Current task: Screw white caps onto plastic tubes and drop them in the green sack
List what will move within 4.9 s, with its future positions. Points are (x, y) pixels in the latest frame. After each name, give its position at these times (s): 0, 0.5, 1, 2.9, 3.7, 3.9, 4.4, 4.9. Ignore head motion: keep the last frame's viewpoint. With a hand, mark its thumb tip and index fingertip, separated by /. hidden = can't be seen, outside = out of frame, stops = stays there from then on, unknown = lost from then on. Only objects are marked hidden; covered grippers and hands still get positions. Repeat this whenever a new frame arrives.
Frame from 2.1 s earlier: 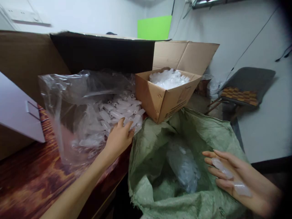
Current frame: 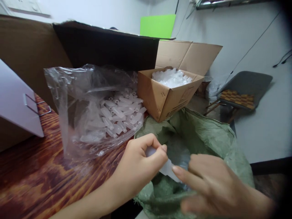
translucent plastic tube: hidden hidden hidden (169, 170) (168, 166) (176, 142) hidden hidden
white plastic cap: (177, 175) (186, 169) hidden hidden hidden hidden hidden hidden
white plastic cap: hidden hidden (208, 161) hidden (186, 175) (192, 149) hidden hidden
white plastic cap: hidden hidden (228, 180) hidden hidden hidden (188, 162) (181, 154)
left hand: (166, 147)/(157, 159) (170, 144)/(168, 160) (136, 125)/(135, 119) (158, 151)/(155, 170) (157, 150)/(157, 168) (150, 138)/(148, 128) (104, 119)/(112, 113) (137, 125)/(136, 120)
right hand: (184, 194)/(174, 157) (180, 172)/(181, 176) (207, 154)/(199, 154) unknown

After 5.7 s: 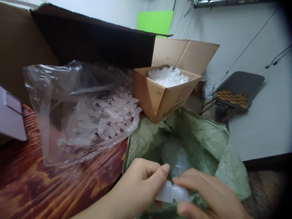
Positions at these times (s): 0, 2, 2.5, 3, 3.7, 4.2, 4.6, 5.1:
translucent plastic tube: hidden hidden hidden hidden (146, 157) (149, 165) (149, 171) (155, 176)
white plastic cap: hidden hidden hidden hidden (168, 165) (169, 172) (168, 185) (172, 189)

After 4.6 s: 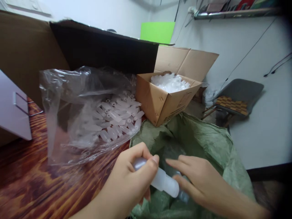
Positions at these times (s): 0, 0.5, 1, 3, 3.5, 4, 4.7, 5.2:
translucent plastic tube: (153, 173) (159, 178) hidden hidden hidden hidden hidden hidden
white plastic cap: (172, 187) (176, 192) hidden hidden hidden hidden hidden hidden
handful of white caps: hidden hidden hidden (160, 88) (158, 87) (161, 87) (164, 75) (161, 68)
left hand: (162, 156)/(151, 171) (166, 156)/(150, 170) (173, 170)/(174, 164) unknown
right hand: (177, 189)/(167, 168) (179, 190)/(170, 175) (204, 166)/(200, 156) unknown

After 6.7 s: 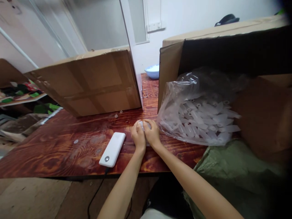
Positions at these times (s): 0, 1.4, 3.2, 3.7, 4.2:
handful of white caps: (142, 127) (144, 132) (151, 134) stops
left hand: (138, 124)/(141, 121) (132, 130)/(133, 127) outside outside outside
right hand: (143, 121)/(144, 121) (146, 143)/(147, 129) outside unknown

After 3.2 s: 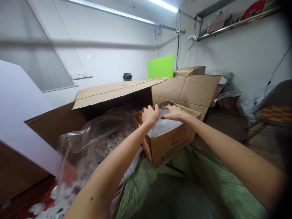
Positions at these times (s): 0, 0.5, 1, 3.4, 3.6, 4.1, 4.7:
handful of white caps: (162, 117) (160, 120) (158, 120) (32, 190) (38, 194) (54, 190) (41, 217)
left hand: (158, 106)/(152, 111) (159, 113)/(155, 115) (156, 109)/(154, 113) outside/(18, 198) (5, 210)/(27, 202) (27, 198)/(41, 193) outside/(10, 207)

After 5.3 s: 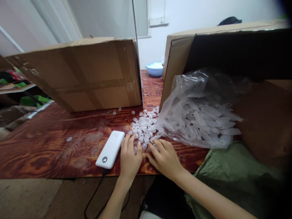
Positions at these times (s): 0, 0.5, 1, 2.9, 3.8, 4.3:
left hand: (138, 143)/(136, 135) (135, 145)/(136, 139) (129, 144)/(131, 141) (131, 141)/(131, 138) (209, 117)/(203, 112) outside
right hand: (149, 153)/(149, 145) (151, 151)/(151, 148) (142, 148)/(145, 137) (172, 129)/(166, 138) unknown

